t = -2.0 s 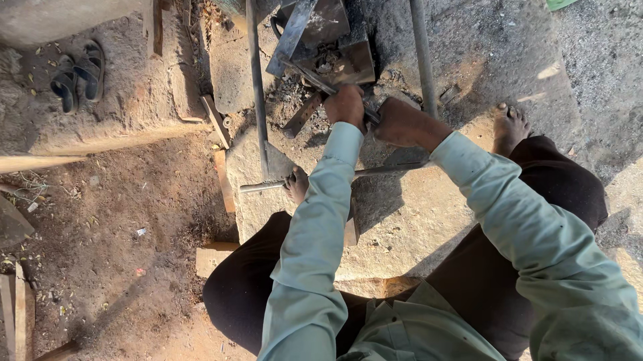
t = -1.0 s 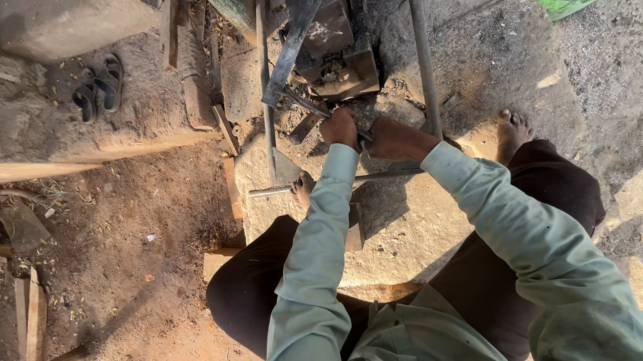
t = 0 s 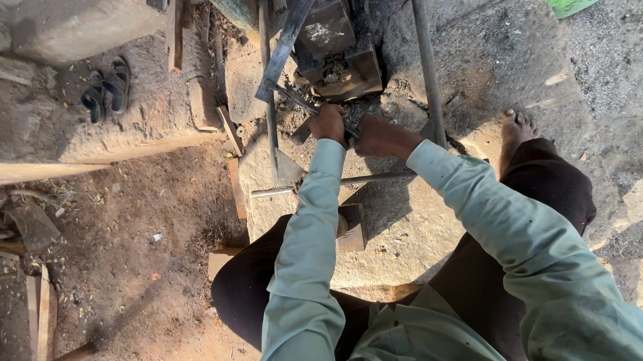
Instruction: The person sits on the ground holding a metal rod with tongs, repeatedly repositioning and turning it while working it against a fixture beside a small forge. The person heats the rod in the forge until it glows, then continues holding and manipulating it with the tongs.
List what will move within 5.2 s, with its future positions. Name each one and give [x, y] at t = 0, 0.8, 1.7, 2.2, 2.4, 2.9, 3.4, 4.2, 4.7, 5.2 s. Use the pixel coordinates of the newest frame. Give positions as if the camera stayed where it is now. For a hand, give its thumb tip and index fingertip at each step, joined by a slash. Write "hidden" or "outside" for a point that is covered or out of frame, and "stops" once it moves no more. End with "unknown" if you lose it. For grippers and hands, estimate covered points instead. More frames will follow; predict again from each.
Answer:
long metal tongs: [313, 110] [318, 117] [422, 147] [519, 99] [495, 90] [479, 93] [489, 100] [478, 90] [502, 93] [534, 68]
dark curved steel blade: [284, 45] [299, 47] [396, 63] [489, 41] [460, 39] [452, 39] [460, 31] [447, 36] [464, 15] [464, 15]
left hand: [334, 101]/[342, 108] [342, 115]/[346, 121] [433, 160]/[427, 171] [302, 235]/[293, 223] [295, 239]/[290, 226] [302, 237]/[297, 226] [303, 233]/[297, 217] [297, 257]/[296, 245] [332, 227]/[327, 216] [342, 79]/[343, 87]
right hand: [363, 148]/[371, 145] [363, 158]/[374, 151] [448, 186]/[449, 176] [521, 117]/[530, 120] [500, 107]/[495, 92] [482, 114]/[478, 107] [492, 118]/[486, 96] [475, 110]/[479, 89] [497, 101]/[497, 100] [543, 108]/[534, 114]

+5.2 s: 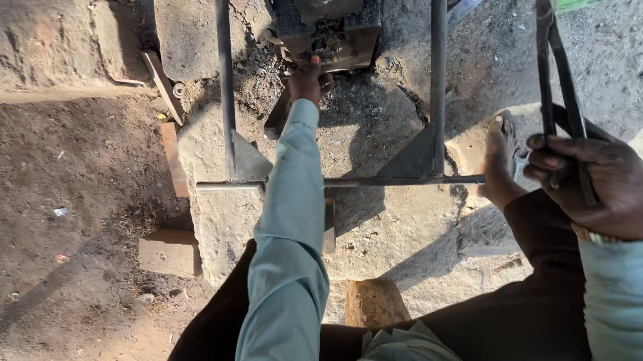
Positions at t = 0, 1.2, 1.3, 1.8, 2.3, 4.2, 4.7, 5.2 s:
long metal tongs: [559, 90] outside outside [576, 33] [537, 47] hidden hidden hidden
left hand: [324, 47]/[322, 56] [298, 102]/[276, 85] [286, 102]/[269, 97] [270, 120]/[266, 113] [257, 94]/[253, 114] [309, 94]/[326, 101] [354, 170]/[353, 170] [261, 225]/[272, 210]
right hand: [556, 138]/[545, 142] outside outside [549, 40]/[548, 23] [519, 46]/[509, 35] unknown

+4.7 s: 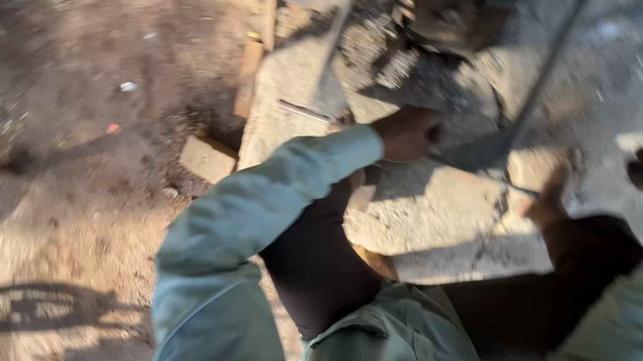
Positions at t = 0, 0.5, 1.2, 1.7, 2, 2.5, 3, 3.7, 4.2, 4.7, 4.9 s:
long metal tongs: hidden hidden outside outside [626, 65] [519, 25] [520, 62] [502, 36] [476, 9] [464, 72] [483, 80]
left hand: [426, 139]/[425, 138] [334, 145]/[348, 138] [275, 156]/[288, 160] [297, 159]/[302, 160] [336, 160]/[342, 149] [378, 170]/[382, 160] [371, 151]/[373, 144] [358, 178]/[359, 166] [354, 178]/[360, 161] [364, 158]/[360, 145] [375, 164]/[367, 151]

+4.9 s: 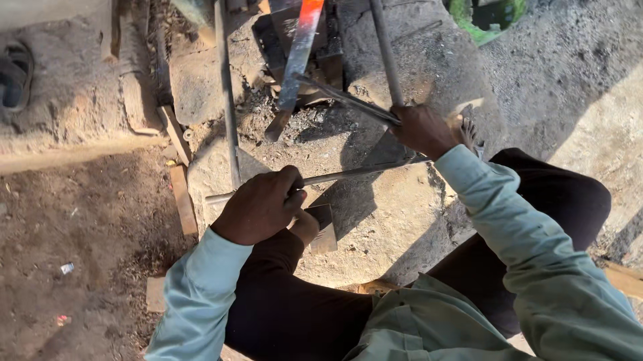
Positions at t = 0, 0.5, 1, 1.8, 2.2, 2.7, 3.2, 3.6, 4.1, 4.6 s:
long metal tongs: [354, 102] [352, 81] [358, 80] [364, 101] [328, 75] [352, 74] [352, 83] [373, 92] [362, 87] [358, 84]
steel blade with red-hot end: [303, 42] [295, 34] outside [330, 8] [324, 5] outside outside [323, 3] [338, 9] [343, 9]
left hand: [304, 195]/[293, 189] [319, 219]/[311, 209] [313, 201]/[303, 194] [303, 187]/[293, 179] [295, 188]/[285, 180] [294, 185]/[286, 179] [296, 187]/[286, 182] [315, 188]/[305, 184] [377, 88]/[365, 110] [365, 92]/[367, 96]
right hand: [391, 128]/[391, 118] [392, 109]/[392, 96] [357, 133]/[361, 130] [356, 133]/[359, 131] [322, 105]/[320, 102] [345, 102]/[346, 103] [345, 111]/[346, 116] [370, 126]/[367, 114] [357, 127]/[356, 122] [355, 123]/[353, 117]

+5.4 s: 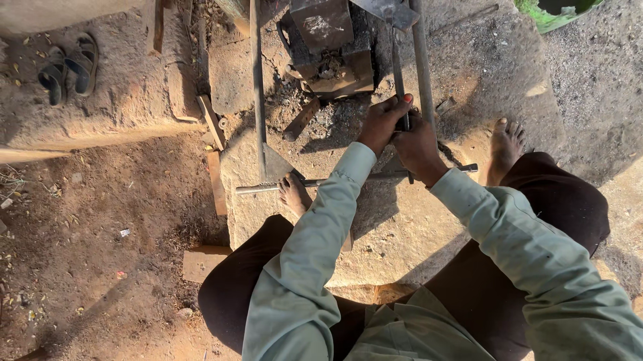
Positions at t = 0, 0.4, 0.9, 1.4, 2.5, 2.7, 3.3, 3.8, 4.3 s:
long metal tongs: [400, 90] [420, 96] [439, 100] [457, 116] [404, 93] [397, 91] [384, 89] [409, 93] [427, 97]
steel blade with red-hot end: [380, 7] [379, 7] [377, 11] [382, 25] [352, 12] [347, 12] [343, 12] [343, 10] [360, 11]
left hand: [407, 99]/[409, 112] [426, 107]/[425, 121] [459, 116]/[445, 136] [476, 128]/[465, 146] [415, 96]/[410, 117] [410, 92]/[402, 114] [396, 96]/[395, 110] [421, 98]/[422, 115] [440, 101]/[438, 119]
right hand: [390, 132]/[394, 117] [411, 144]/[415, 139] [442, 155]/[445, 153] [459, 165]/[462, 166] [409, 135]/[408, 135] [401, 133]/[401, 131] [391, 132]/[388, 128] [413, 138]/[409, 134] [427, 143]/[428, 139]

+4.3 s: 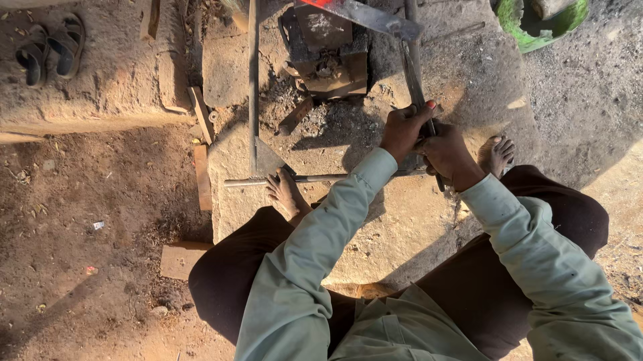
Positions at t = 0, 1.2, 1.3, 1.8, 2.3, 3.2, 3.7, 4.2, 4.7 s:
long metal tongs: [419, 100] [402, 81] [399, 81] [417, 93] [449, 95] [460, 95] [469, 108] [474, 104] [447, 92]
steel blade with red-hot end: [360, 13] [371, 1] [369, 1] [369, 8] [372, 8] [377, 14] [370, 23] [397, 14] [391, 13]
left hand: [431, 105]/[428, 123] [413, 81]/[414, 95] [410, 80]/[412, 94] [429, 92]/[427, 109] [461, 90]/[455, 111] [476, 92]/[470, 115] [487, 105]/[477, 131] [493, 104]/[479, 132] [461, 90]/[454, 112]
right hand: [417, 144]/[418, 141] [398, 120]/[397, 120] [398, 119]/[397, 118] [418, 132]/[416, 130] [447, 131]/[447, 130] [463, 135]/[469, 135] [479, 149]/[477, 147] [476, 148]/[478, 149] [446, 134]/[448, 133]

